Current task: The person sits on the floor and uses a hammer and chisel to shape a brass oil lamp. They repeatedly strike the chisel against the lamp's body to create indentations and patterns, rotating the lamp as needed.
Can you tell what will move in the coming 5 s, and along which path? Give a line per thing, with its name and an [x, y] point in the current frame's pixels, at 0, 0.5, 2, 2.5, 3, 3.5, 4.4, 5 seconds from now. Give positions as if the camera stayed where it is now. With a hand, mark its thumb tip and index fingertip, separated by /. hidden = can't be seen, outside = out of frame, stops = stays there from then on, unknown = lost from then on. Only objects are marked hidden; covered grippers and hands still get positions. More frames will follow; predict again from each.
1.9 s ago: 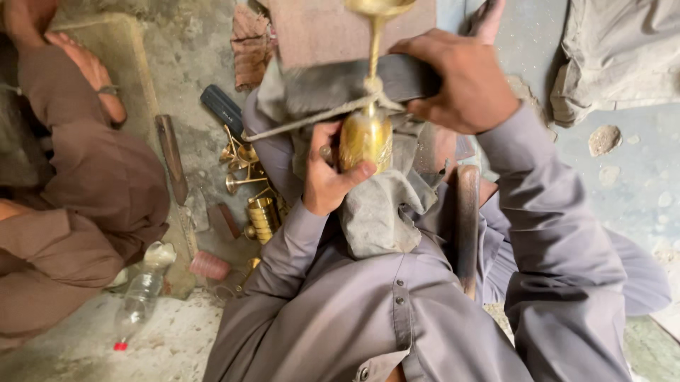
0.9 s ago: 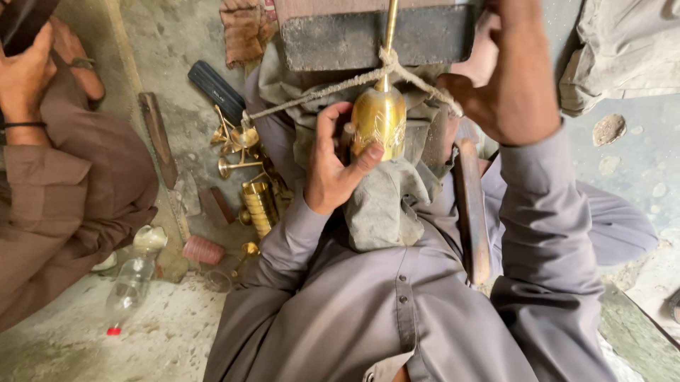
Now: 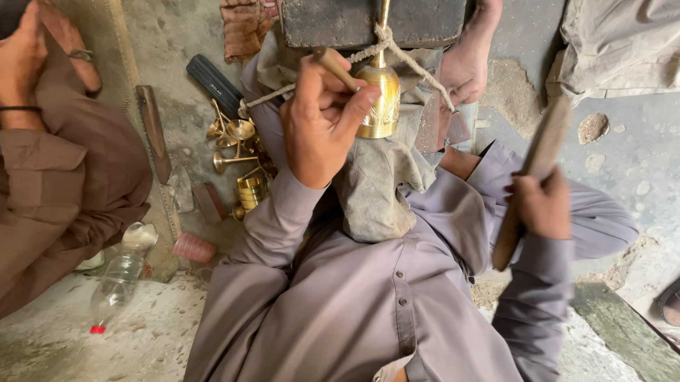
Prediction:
small metal chisel: [340, 72] [349, 91] [439, 77] [462, 106] [444, 94] [449, 97] [374, 95] [343, 68]
flat wooden mallet stick: [533, 180] [503, 59] [606, 71] [496, 160] [546, 155] [546, 109] [465, 58] [478, 80]
left hand: [372, 89]/[346, 67] [374, 102]/[354, 77] [414, 104]/[442, 65] [431, 107]/[470, 87] [428, 116]/[454, 76] [406, 107]/[457, 84] [388, 106]/[369, 85] [368, 86]/[347, 79]
right hand: [519, 173]/[528, 164] [568, 85]/[568, 23] [579, 128]/[593, 85] [495, 187]/[511, 168] [522, 191]/[550, 173] [524, 157]/[560, 114] [567, 80]/[540, 46] [592, 108]/[577, 45]

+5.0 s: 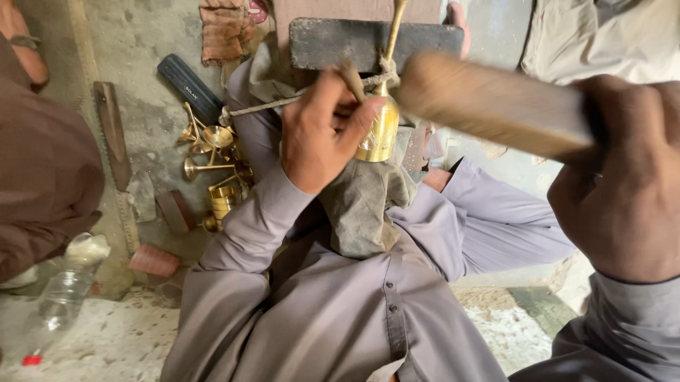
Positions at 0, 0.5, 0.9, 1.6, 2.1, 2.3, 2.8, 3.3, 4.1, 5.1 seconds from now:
small metal chisel: [355, 83] [375, 67] [357, 82] [359, 93] [365, 99] [366, 104] [405, 78] [280, 100] [236, 183] hidden
flat wooden mallet stick: [521, 111] [567, 6] outside [429, 35] [435, 40] [456, 51] [556, 59] outside [605, 156] [459, 172]
knotted rope: [385, 74] [385, 74] [385, 74] [385, 74] [385, 74] [385, 74] [385, 74] [385, 74] [282, 110] [427, 61]
left hand: [381, 102]/[356, 94] [395, 97]/[375, 66] [384, 102]/[359, 90] [379, 102]/[359, 106] [383, 108]/[365, 105] [385, 112]/[367, 98] [417, 105]/[399, 75] [293, 118]/[278, 95] [240, 179]/[231, 170] unknown
right hand: [596, 139]/[594, 85] [610, 60]/[596, 14] [560, 24]/outside [538, 42]/[492, 3] [549, 63]/[508, 8] [572, 72]/[533, 17] [618, 102]/[605, 80] [575, 251]/[617, 218] [593, 198]/[630, 191] [420, 200]/[442, 163]

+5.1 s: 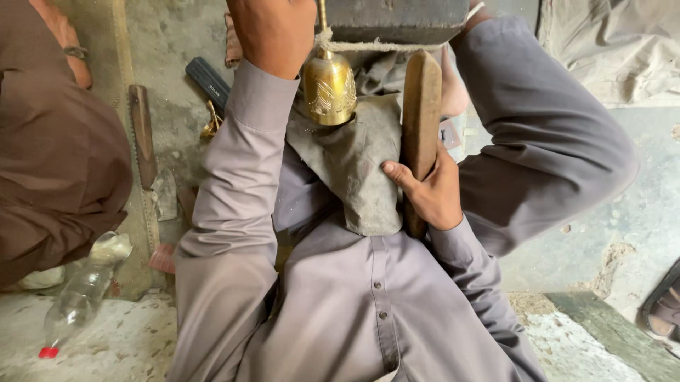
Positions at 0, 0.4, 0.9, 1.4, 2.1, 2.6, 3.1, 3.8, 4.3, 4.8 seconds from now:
small metal chisel: hidden hidden hidden hidden [302, 79] [311, 66] [304, 75] [335, 50] [381, 60] [375, 53]
flat wooden mallet stick: [421, 138] [432, 119] [438, 104] [438, 91] [573, 42] outside outside outside outside [597, 43]
right hand: [386, 163]/[407, 134] [390, 152]/[408, 125] [394, 146]/[415, 120] [389, 143]/[414, 109] [516, 100]/[559, 63] outside outside outside [559, 44]/outside [571, 77]/[590, 34]

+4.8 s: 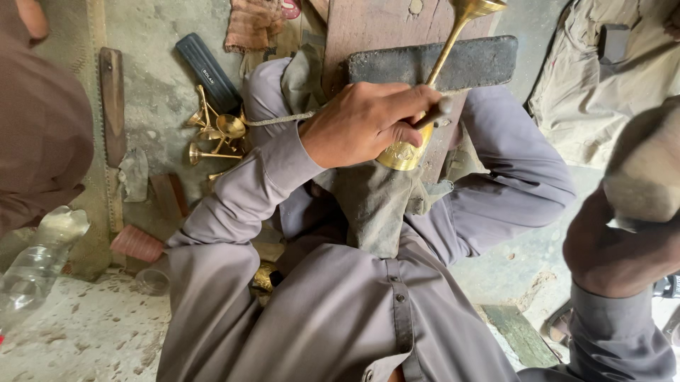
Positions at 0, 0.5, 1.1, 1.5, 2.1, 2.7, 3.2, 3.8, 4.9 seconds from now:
small metal chisel: [431, 116] [448, 147] [411, 105] [366, 107] [413, 118] [394, 84] [477, 101] [479, 122] [464, 121]
flat wooden mallet stick: [646, 175] [570, 172] [562, 49] [406, 45] [628, 103] [616, 149] [634, 140] [609, 135] [626, 136]
left hand: [428, 142]/[446, 98] [423, 135]/[452, 128] [416, 132]/[413, 104] [392, 122]/[374, 114] [415, 139]/[414, 113] [408, 110]/[402, 83] [465, 134]/[473, 88] [455, 143]/[487, 108] [443, 140]/[470, 109]
right hand: [609, 191]/[645, 169] [607, 168]/[637, 150] [592, 81]/[572, 30] [524, 51]/outside [553, 125]/[555, 89] [536, 171]/[560, 168] [561, 164]/[591, 162] [547, 161]/[577, 152] [568, 161]/[594, 150]

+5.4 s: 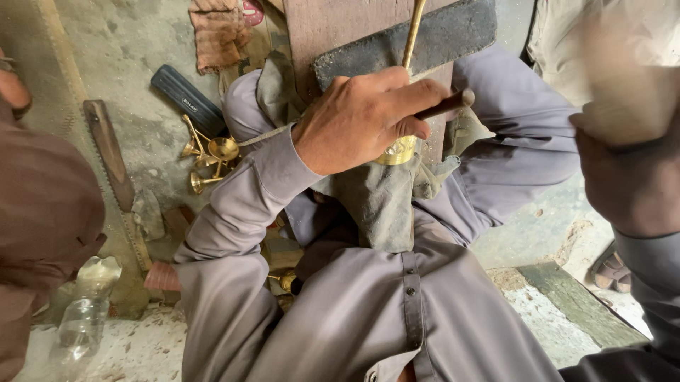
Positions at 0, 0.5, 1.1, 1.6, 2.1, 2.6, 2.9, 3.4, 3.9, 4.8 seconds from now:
small metal chisel: [444, 106] [416, 118] [402, 111] [390, 104] [442, 94] [473, 103] [459, 104] [457, 104] [455, 104] [451, 98]
flat wooden mallet stick: [622, 85] [543, 94] [505, 73] [533, 95] [596, 139] [655, 64] [670, 43] [526, 81] [558, 58] [584, 50]
left hand: [433, 128]/[444, 96] [420, 138]/[430, 102] [410, 135]/[397, 106] [407, 119]/[386, 104] [452, 127]/[451, 74] [470, 128]/[480, 87] [454, 133]/[457, 98] [451, 135]/[453, 91] [460, 131]/[470, 91] [453, 129]/[458, 87]
right hand: [575, 123]/[636, 91] [580, 101]/[605, 68] [585, 90]/[574, 42] [608, 117]/[640, 64] [554, 161]/[577, 161] [574, 113]/[607, 89] [575, 87]/[592, 62] [567, 97]/[572, 86] [579, 74]/[587, 63] [620, 80]/[628, 58]

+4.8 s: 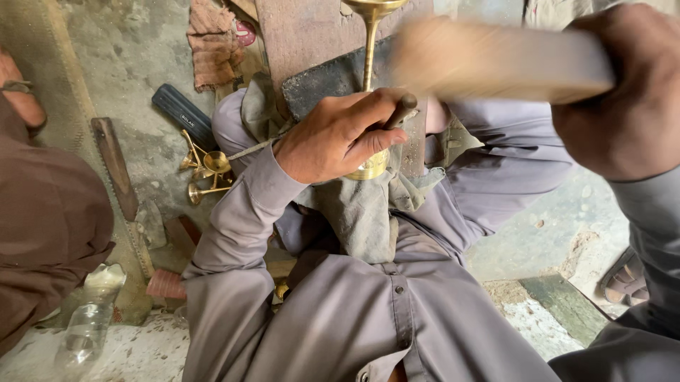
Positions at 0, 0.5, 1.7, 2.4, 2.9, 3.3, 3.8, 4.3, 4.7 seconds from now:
small metal chisel: [397, 114] [395, 115] [379, 122] [390, 110] [396, 110] [393, 113] [397, 111] [325, 129] [384, 150]
flat wooden mallet stick: [526, 64] [557, 68] [541, 88] [637, 40] [637, 35] [556, 35] [451, 52] [552, 124] [576, 132]
left hand: [401, 142]/[404, 104] [404, 139]/[402, 102] [403, 138]/[399, 104] [402, 135]/[397, 99] [403, 140]/[408, 99] [401, 144]/[404, 107] [406, 142]/[409, 109] [355, 135]/[345, 117] [404, 157]/[389, 136]
right hand: [563, 92]/[565, 71] [586, 101]/[590, 92] [599, 99]/[607, 87] [600, 97]/[607, 78] [586, 74]/[589, 37] [535, 60]/[525, 40] [524, 63]/[524, 47] [563, 160]/[590, 124] [601, 160]/[634, 125]

